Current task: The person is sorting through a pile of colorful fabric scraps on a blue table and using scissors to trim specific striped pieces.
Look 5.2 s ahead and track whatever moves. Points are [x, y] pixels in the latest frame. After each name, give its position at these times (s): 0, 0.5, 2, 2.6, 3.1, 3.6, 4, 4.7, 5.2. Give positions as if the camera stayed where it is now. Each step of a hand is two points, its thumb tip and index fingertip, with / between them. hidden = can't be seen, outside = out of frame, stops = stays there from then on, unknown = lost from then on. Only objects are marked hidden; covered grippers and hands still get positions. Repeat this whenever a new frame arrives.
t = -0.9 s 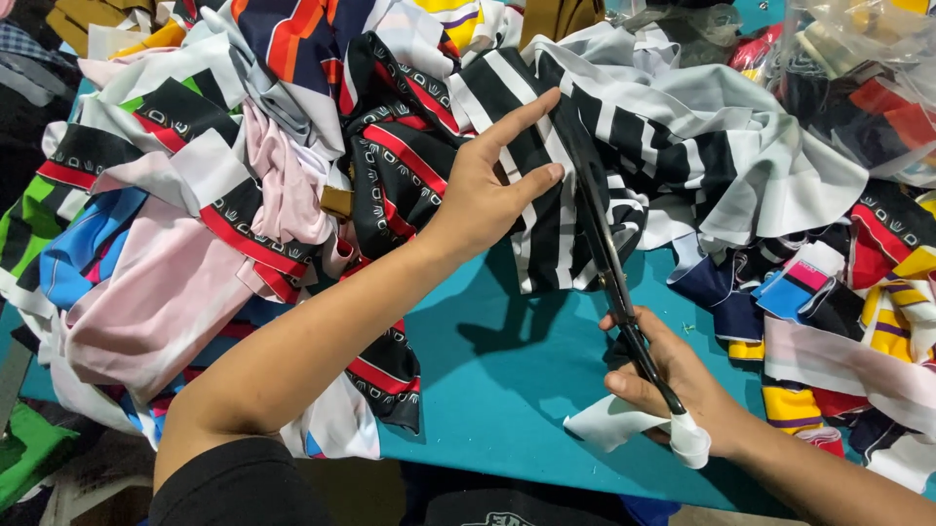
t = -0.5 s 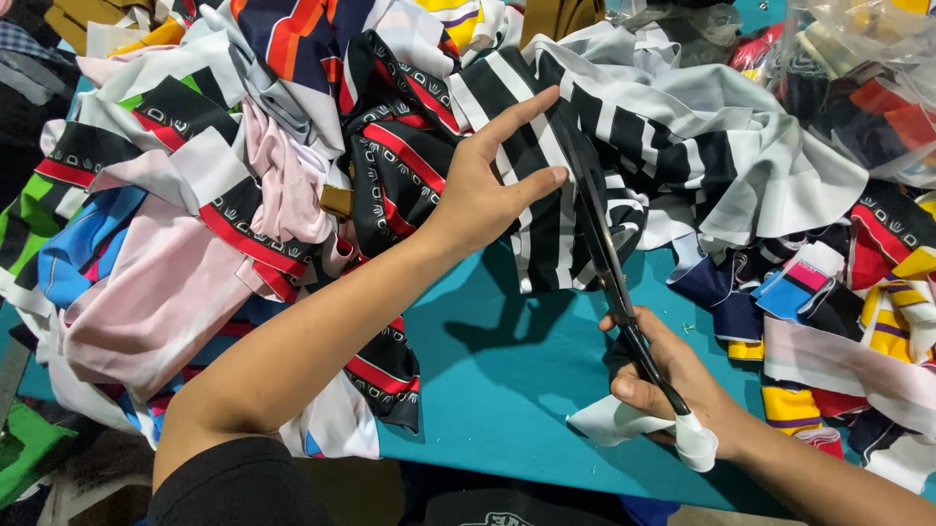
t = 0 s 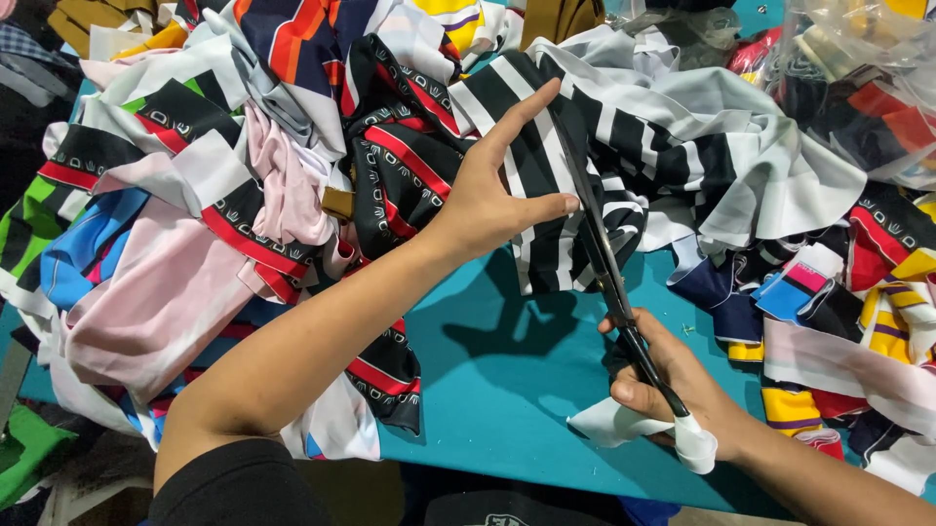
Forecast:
left hand: [578, 199]/[556, 85] [581, 201]/[550, 87] [562, 165]/[554, 90] [579, 195]/[551, 87] [573, 186]/[551, 85] [581, 199]/[552, 87] [570, 178]/[555, 91] [576, 187]/[556, 91] [582, 196]/[558, 88]

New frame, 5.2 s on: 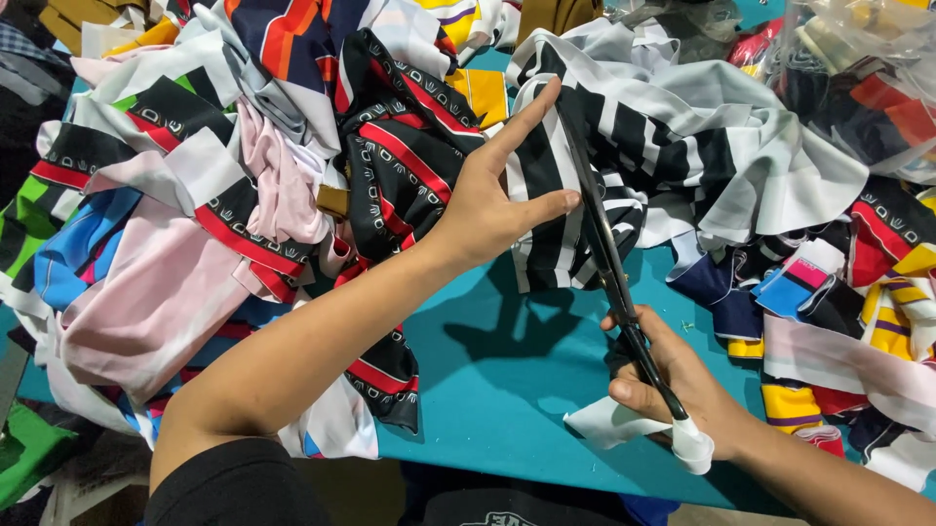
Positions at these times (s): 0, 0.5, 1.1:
left hand: [580, 195]/[555, 85] [569, 175]/[556, 89] [583, 205]/[555, 85]

